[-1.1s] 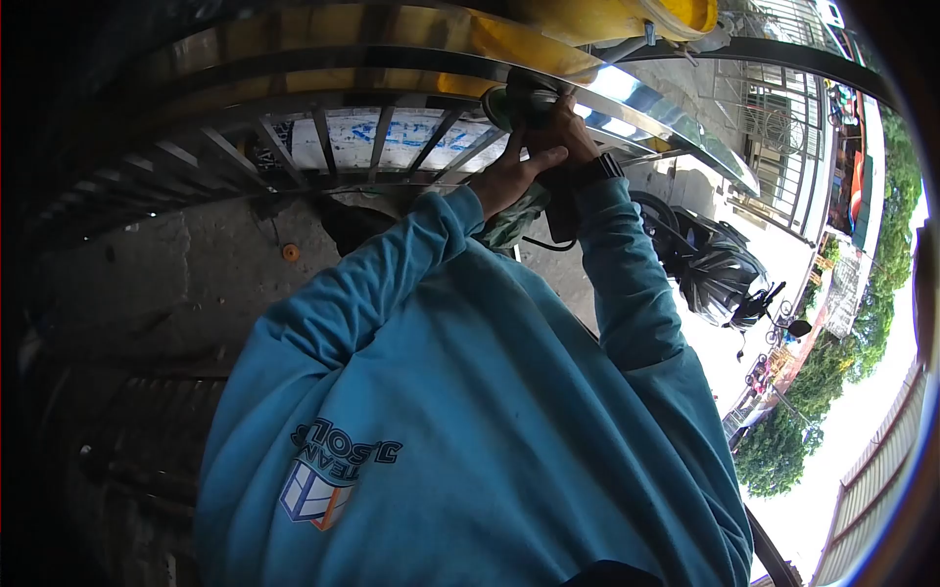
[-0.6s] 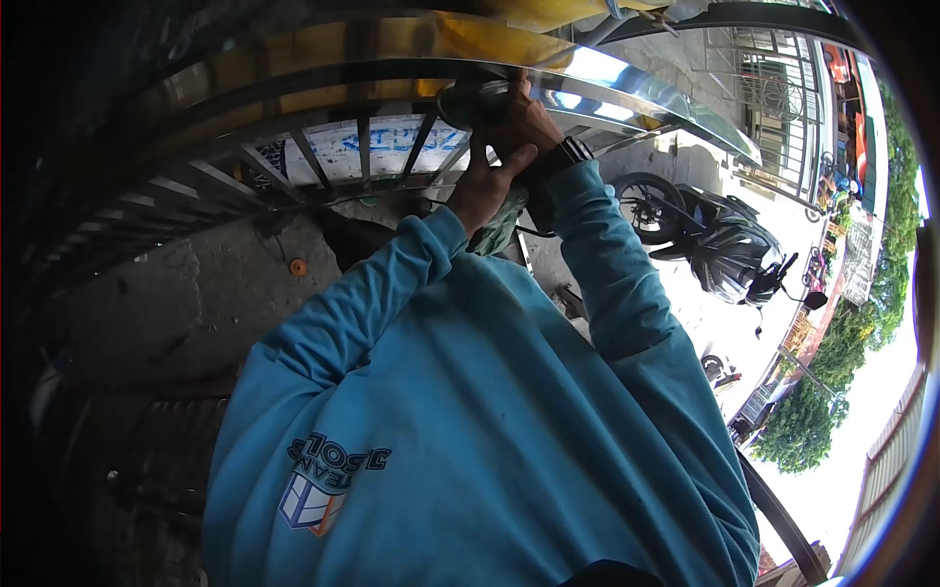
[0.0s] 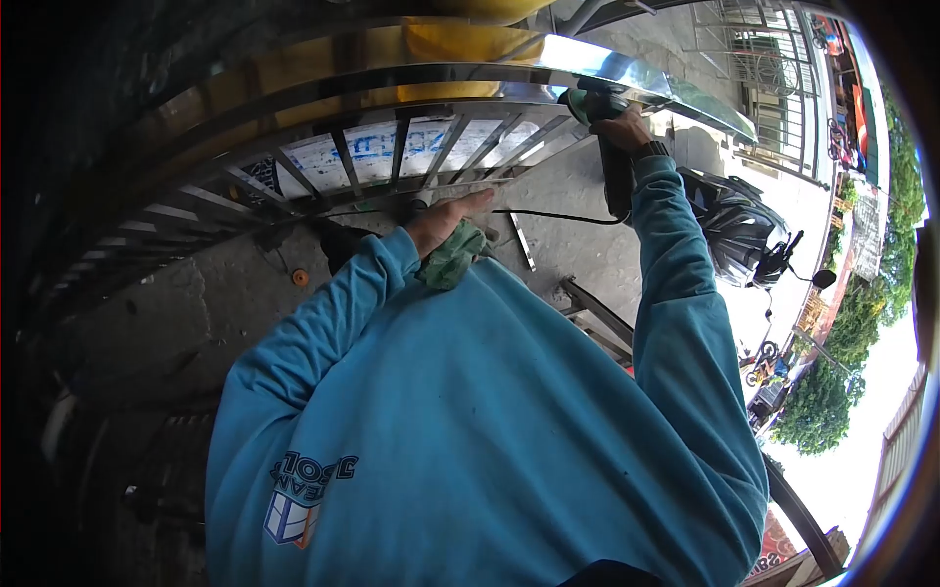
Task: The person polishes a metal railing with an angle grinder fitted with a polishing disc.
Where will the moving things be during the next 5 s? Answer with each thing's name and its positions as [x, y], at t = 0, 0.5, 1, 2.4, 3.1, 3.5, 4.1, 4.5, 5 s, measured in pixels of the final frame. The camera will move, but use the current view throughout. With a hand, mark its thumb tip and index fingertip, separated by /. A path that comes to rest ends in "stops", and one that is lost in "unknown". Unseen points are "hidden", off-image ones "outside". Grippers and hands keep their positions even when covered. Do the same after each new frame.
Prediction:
angle grinder with polishing disc: [608, 135] [580, 138] [583, 136] [616, 135] [617, 132] [618, 131] [637, 138] [599, 137] [627, 148]
green cloth: [452, 254] [442, 257] [398, 261] [353, 275] [355, 272] [353, 273] [346, 286] [357, 278] [342, 286]
left hand: [486, 190]/[491, 211] [460, 187]/[481, 227] [407, 192]/[433, 217] [328, 214]/[369, 223] [328, 210]/[369, 218] [325, 213]/[365, 221] [317, 228]/[358, 231] [331, 216]/[371, 223] [311, 227]/[352, 229]
right hand: [592, 127]/[629, 113] [562, 132]/[598, 110] [569, 133]/[598, 102] [598, 134]/[627, 110] [600, 133]/[628, 106] [599, 133]/[628, 106] [621, 138]/[639, 128] [580, 134]/[607, 109] [616, 140]/[647, 137]

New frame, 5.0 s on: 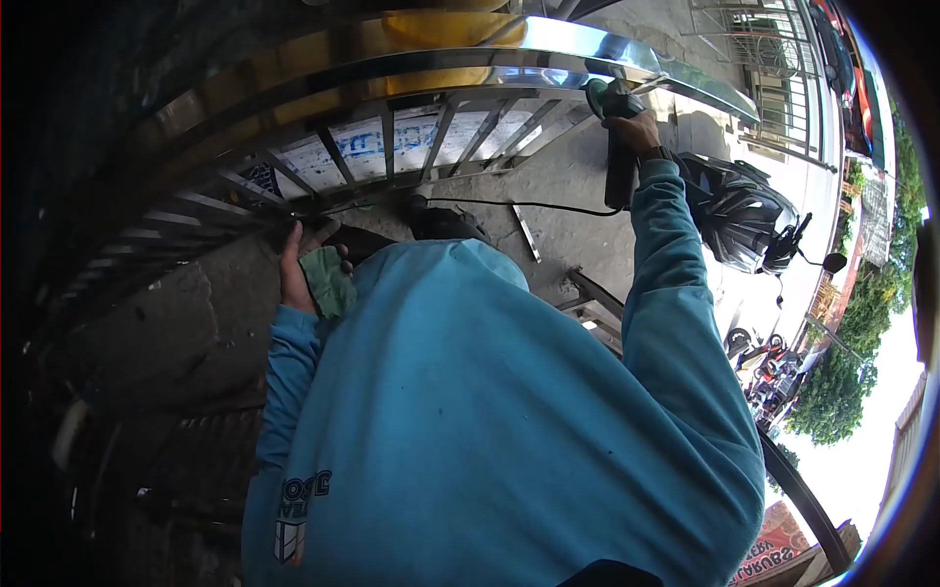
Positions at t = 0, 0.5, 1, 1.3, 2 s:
angle grinder with polishing disc: [620, 129] [558, 134] [623, 131] [628, 129] [581, 186]
green cloth: [327, 280] [348, 266] [344, 270] [340, 279] [416, 211]
left hand: [295, 223]/[337, 224] [325, 197]/[367, 206] [316, 206]/[358, 211] [303, 218]/[347, 218] [452, 218]/[439, 188]
right hand: [606, 122]/[640, 117] [550, 132]/[584, 98] [613, 117]/[652, 111] [617, 121]/[654, 112] [594, 165]/[600, 166]

